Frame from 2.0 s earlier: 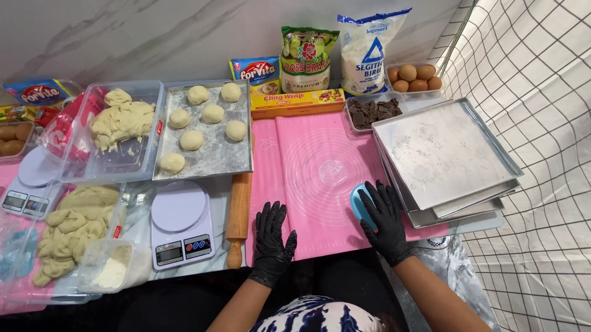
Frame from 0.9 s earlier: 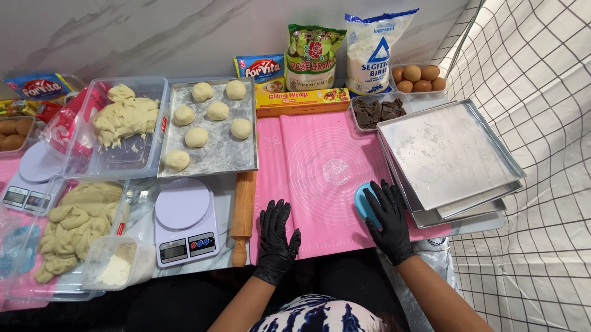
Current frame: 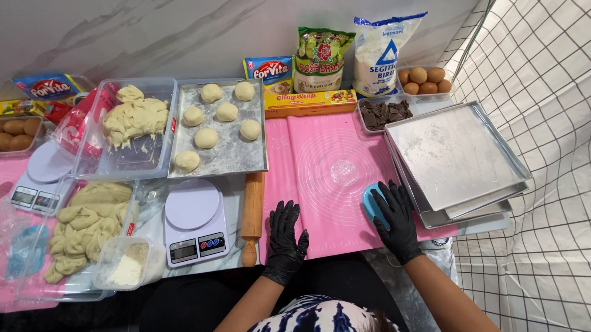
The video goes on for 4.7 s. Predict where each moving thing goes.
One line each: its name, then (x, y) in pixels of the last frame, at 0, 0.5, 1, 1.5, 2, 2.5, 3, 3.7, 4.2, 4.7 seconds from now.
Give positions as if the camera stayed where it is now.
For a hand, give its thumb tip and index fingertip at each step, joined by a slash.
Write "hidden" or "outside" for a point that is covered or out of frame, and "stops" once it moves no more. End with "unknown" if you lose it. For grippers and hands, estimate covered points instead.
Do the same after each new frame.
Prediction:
blue plastic dough scraper: (373, 205) (373, 205) (373, 205) (373, 205) (373, 205) (372, 212) (363, 215) (336, 190) (340, 194) (340, 195)
left hand: (305, 232)/(298, 207) (304, 231)/(290, 204) (305, 231)/(290, 204) (302, 231)/(290, 206) (292, 227)/(284, 203) (159, 173)/(146, 164) (149, 162)/(134, 152) (209, 151)/(190, 131) (226, 144)/(201, 131) (221, 148)/(218, 125)
right hand: (372, 215)/(370, 191) (372, 215)/(376, 188) (371, 214)/(374, 189) (369, 208)/(378, 184) (364, 215)/(366, 189) (364, 223)/(371, 176) (369, 216)/(359, 186) (342, 182)/(343, 170) (345, 187)/(344, 173) (343, 188)/(343, 174)

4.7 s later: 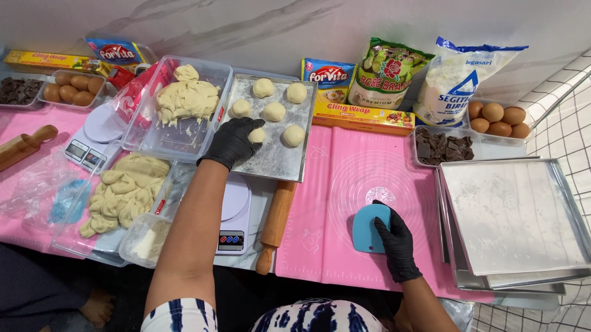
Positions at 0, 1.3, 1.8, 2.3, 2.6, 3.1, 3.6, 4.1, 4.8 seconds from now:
blue plastic dough scraper: (370, 229) (379, 222) (323, 144) (184, 93) (188, 100) (188, 104) (194, 100) (319, 101) (348, 140)
left hand: (259, 145)/(262, 121) (250, 122)/(222, 102) (195, 149)/(181, 135) (202, 157)/(203, 156) (203, 158)/(203, 156) (203, 158)/(203, 154) (200, 156)/(198, 153) (200, 160)/(197, 154) (195, 154)/(192, 149)
right hand: (375, 220)/(378, 204) (392, 212)/(392, 199) (338, 141)/(345, 124) (191, 82)/(193, 83) (191, 94)/(191, 88) (188, 103)/(193, 97) (198, 97)/(200, 91) (334, 105)/(340, 93) (355, 150)/(353, 142)

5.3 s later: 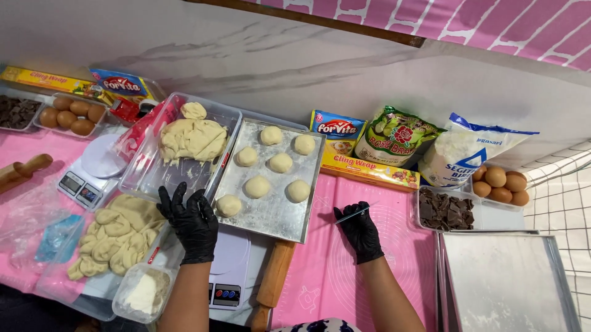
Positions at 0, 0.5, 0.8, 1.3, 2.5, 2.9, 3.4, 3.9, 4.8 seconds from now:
blue plastic dough scraper: (352, 215) (244, 134) (202, 143) (203, 136) (211, 138) (203, 163) (216, 135) (210, 137) (241, 93)
left hand: (202, 201)/(204, 194) (202, 197)/(203, 192) (202, 197)/(202, 193) (204, 195)/(204, 190) (212, 199)/(207, 189) (213, 197)/(207, 188) (216, 195)/(209, 187) (215, 193)/(208, 184) (199, 174)/(192, 166)
right hand: (360, 212)/(361, 202) (244, 135)/(239, 129) (206, 136)/(204, 136) (199, 125)/(200, 127) (200, 129)/(205, 125) (198, 154)/(198, 149) (204, 128)/(219, 123) (208, 131)/(206, 125) (255, 92)/(257, 88)

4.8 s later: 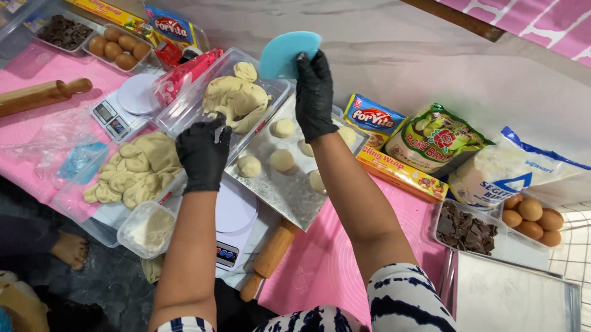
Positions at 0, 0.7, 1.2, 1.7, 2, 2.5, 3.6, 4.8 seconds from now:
blue plastic dough scraper: (288, 55) (451, 105) (496, 106) (490, 127) (455, 153) (403, 240) (268, 105) (231, 110)
left hand: (226, 129)/(221, 120) (235, 129)/(233, 116) (236, 125)/(232, 116) (238, 126)/(232, 119) (242, 122)/(237, 116) (246, 121)/(238, 113) (234, 135)/(220, 105) (241, 127)/(222, 117)
right hand: (302, 57)/(305, 53) (473, 110)/(479, 103) (518, 111)/(529, 107) (508, 136)/(526, 128) (466, 156)/(481, 149) (415, 244)/(425, 240) (276, 103)/(277, 90) (233, 105)/(237, 95)

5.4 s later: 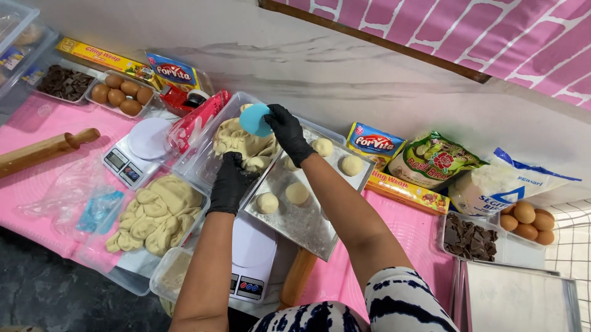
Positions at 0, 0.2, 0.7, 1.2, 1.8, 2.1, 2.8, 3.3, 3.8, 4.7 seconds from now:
blue plastic dough scraper: (256, 120) (259, 130) (253, 134) (252, 135) (248, 138) (250, 135) (367, 159) (400, 249) (401, 270) (401, 268)
small piece of dough: hidden hidden hidden hidden (255, 167) (253, 168) (249, 158) (239, 153) (213, 122) (367, 267)
large pale lump of dough: (242, 141) (242, 142) (238, 142) (233, 135) (230, 136) (229, 137) (241, 135) (253, 140) (246, 146) (246, 146)
left hand: (258, 170)/(242, 157) (258, 173)/(240, 156) (254, 171)/(239, 162) (254, 165)/(242, 158) (257, 166)/(247, 163) (260, 173)/(250, 154) (245, 158)/(240, 152) (227, 152)/(228, 143) (199, 125)/(187, 114) (361, 267)/(360, 249)
right hand: (262, 115)/(266, 106) (263, 124)/(266, 114) (262, 131)/(263, 120) (261, 132)/(261, 119) (256, 136)/(259, 125) (256, 132)/(259, 124) (376, 163)/(385, 151) (405, 253)/(409, 246) (408, 275)/(411, 267) (410, 271)/(414, 263)

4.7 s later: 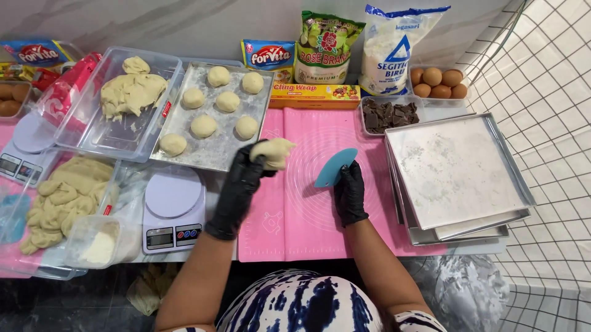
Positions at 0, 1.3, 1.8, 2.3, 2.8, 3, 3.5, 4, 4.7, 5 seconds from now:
blue plastic dough scraper: (335, 167) (346, 183) (320, 186) (319, 186) (313, 188) (310, 187) (307, 181) (306, 177) (306, 188) (315, 191)
small piece of dough: (272, 153) (309, 191) (305, 199) (308, 201) (304, 204) (305, 204) (303, 202) stops
left hand: (263, 153)/(261, 140) (314, 202)/(313, 185) (313, 208)/(310, 196) (313, 210)/(310, 199) (310, 212)/(305, 202) (309, 212)/(305, 202) (309, 210)/(305, 198) (309, 209)/(303, 199) (308, 209)/(303, 199) (305, 206)/(298, 198)
right hand: (344, 165)/(346, 158) (346, 181)/(362, 171) (324, 187)/(329, 161) (324, 189)/(328, 165) (318, 198)/(322, 176) (315, 204)/(317, 182) (310, 196)/(310, 174) (309, 186)/(312, 167) (313, 205)/(312, 184) (318, 188)/(325, 175)

